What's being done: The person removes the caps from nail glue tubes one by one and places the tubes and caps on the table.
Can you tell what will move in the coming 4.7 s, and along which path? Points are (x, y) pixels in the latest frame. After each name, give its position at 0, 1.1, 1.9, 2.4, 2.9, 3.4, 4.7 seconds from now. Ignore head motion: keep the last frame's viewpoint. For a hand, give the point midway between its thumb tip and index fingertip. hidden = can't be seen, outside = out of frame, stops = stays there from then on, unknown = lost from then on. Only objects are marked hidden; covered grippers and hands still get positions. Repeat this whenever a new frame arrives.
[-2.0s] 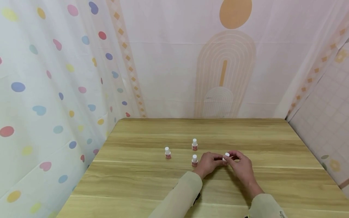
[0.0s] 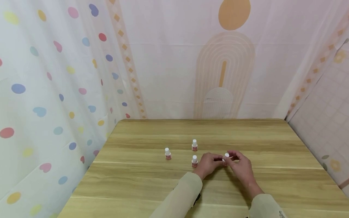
white nail glue cap with brush: (227, 156) (227, 155) (227, 155) (228, 155) (229, 152) (233, 153) (236, 154)
right hand: (217, 154) (217, 154) (217, 154) (218, 154) (219, 153) (223, 152) (228, 151)

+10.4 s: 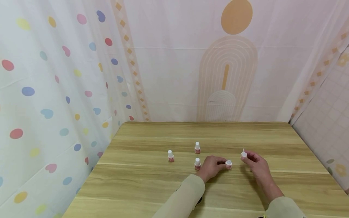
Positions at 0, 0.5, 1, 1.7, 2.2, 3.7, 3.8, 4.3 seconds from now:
white nail glue cap with brush: (244, 155) (243, 156) (244, 156) (244, 160) (243, 162) (242, 165) stops
right hand: (233, 154) (232, 155) (233, 156) (234, 160) (233, 163) (231, 166) stops

